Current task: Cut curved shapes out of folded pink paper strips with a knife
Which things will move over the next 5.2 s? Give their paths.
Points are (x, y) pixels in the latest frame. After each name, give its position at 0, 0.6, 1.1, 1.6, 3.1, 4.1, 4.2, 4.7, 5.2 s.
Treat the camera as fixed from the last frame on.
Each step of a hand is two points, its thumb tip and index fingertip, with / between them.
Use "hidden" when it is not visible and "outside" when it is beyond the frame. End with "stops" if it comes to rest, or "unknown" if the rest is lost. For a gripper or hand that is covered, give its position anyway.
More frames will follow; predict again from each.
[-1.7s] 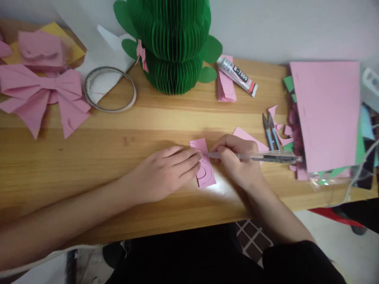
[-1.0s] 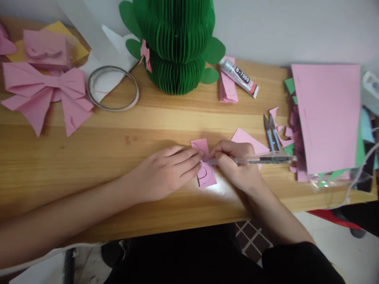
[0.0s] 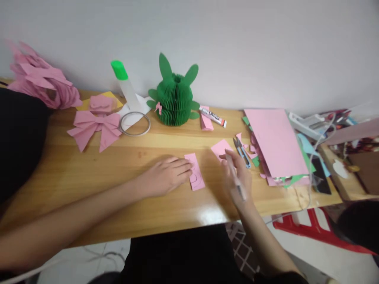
clear gel pen: (236, 177) (228, 175) (224, 175) (219, 174) (213, 170) (216, 172) (216, 171) (222, 194) (213, 208)
right hand: (222, 160)/(223, 152) (208, 166)/(200, 166) (205, 166)/(198, 168) (198, 169)/(196, 169) (193, 167)/(190, 163) (194, 171)/(192, 170) (193, 171)/(192, 170) (206, 184)/(198, 175) (200, 191)/(195, 186)

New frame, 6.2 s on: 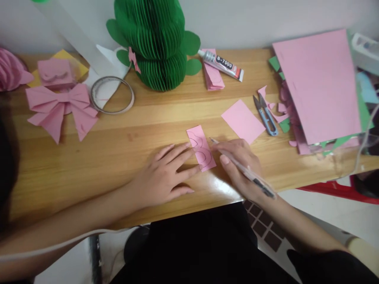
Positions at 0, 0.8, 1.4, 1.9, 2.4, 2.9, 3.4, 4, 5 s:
clear gel pen: (245, 170) (235, 166) (237, 163) (248, 162) (251, 165) (246, 166) (247, 159) (241, 174) (243, 148)
right hand: (220, 156)/(209, 150) (209, 161)/(200, 154) (211, 159)/(201, 153) (216, 156)/(210, 156) (219, 159)/(211, 161) (214, 164)/(203, 166) (219, 157)/(210, 158) (214, 164)/(204, 150) (215, 146)/(209, 148)

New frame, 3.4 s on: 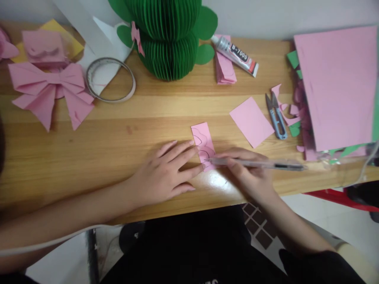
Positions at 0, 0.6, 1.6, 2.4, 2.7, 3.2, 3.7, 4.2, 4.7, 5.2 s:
clear gel pen: (256, 163) (248, 179) (252, 151) (255, 160) (251, 155) (261, 165) (261, 171) (263, 174) (264, 178) (263, 178)
left hand: (196, 186)/(203, 167) (202, 190)/(202, 169) (203, 190)/(200, 170) (201, 189)/(198, 171) (202, 189)/(199, 171) (202, 189)/(198, 172) (202, 188)/(208, 166) stops
right hand: (224, 158)/(215, 158) (219, 165)/(210, 150) (222, 146)/(215, 148) (226, 152)/(218, 152) (220, 150)/(211, 150) (230, 155)/(223, 157) (229, 158)/(221, 158) (231, 161)/(224, 161) stops

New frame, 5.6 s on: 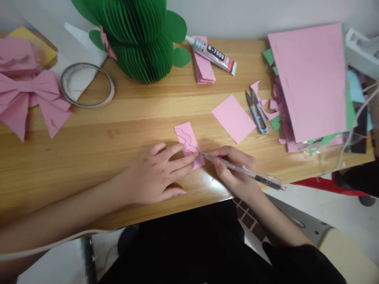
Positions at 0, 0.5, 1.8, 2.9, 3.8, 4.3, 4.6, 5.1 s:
clear gel pen: (244, 171) (245, 165) (244, 174) (251, 179) (248, 180) (239, 184) stops
left hand: (189, 187)/(197, 164) (186, 188)/(198, 163) (196, 161)/(196, 163) stops
right hand: (213, 160)/(208, 157) (210, 153)/(212, 158) (208, 158)/(210, 162) (209, 162)/(211, 166) (208, 164)/(209, 167) (201, 170)/(201, 174) stops

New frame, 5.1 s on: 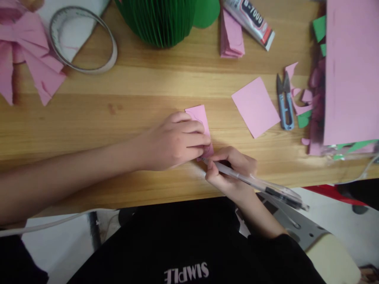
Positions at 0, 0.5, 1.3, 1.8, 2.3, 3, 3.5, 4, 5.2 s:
clear gel pen: (255, 182) (261, 182) (268, 174) (267, 166) (236, 188) (243, 182) (259, 202) (320, 4) (263, 104)
curved pink paper template: hidden hidden hidden hidden hidden (192, 167) (200, 202) (248, 21) hidden
left hand: (205, 149)/(205, 153) (206, 150)/(206, 152) (205, 152)/(206, 154) (204, 153)/(206, 153) (181, 163)/(191, 133) (178, 163)/(172, 158) (195, 204)/(189, 198) (214, 51)/(209, 62) (196, 124)/(198, 119)
right hand: (209, 161)/(209, 165) (212, 159)/(213, 162) (221, 149)/(222, 156) (233, 142)/(232, 135) (215, 173)/(209, 152) (227, 169)/(220, 150) (208, 197)/(210, 184) (280, 14)/(290, 1) (231, 90)/(241, 72)

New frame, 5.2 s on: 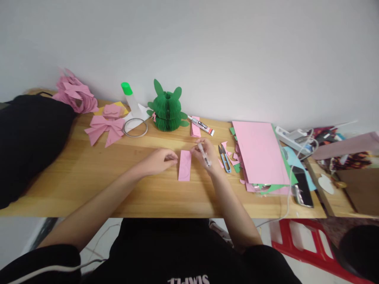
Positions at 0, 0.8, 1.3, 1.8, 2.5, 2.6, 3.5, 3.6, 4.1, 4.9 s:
clear gel pen: (204, 155) (216, 137) (206, 131) (218, 135) (199, 130) (199, 130) (200, 130) (202, 130) (224, 158) (216, 162)
folded pink paper strip: (185, 166) (193, 147) (196, 130) (198, 125) stops
B-7000 glue tube: (202, 125) (202, 125) (203, 123) (213, 121) (197, 123) (196, 123) (195, 123) (195, 123) (200, 127) (200, 127)
left hand: (177, 162)/(179, 161) (192, 150)/(189, 152) (193, 134)/(190, 134) (199, 126)/(195, 123) (198, 131)/(194, 129) (198, 131)/(194, 129) (197, 130)/(193, 127) (196, 131)/(192, 128) (199, 155)/(196, 149) (204, 158)/(202, 151)
right hand: (190, 149)/(195, 143) (202, 128)/(207, 126) (204, 127)/(204, 123) (216, 130)/(216, 125) (196, 130)/(199, 125) (197, 129)/(199, 124) (197, 127)/(197, 122) (201, 126)/(200, 122) (221, 155)/(219, 152) (211, 159)/(215, 153)

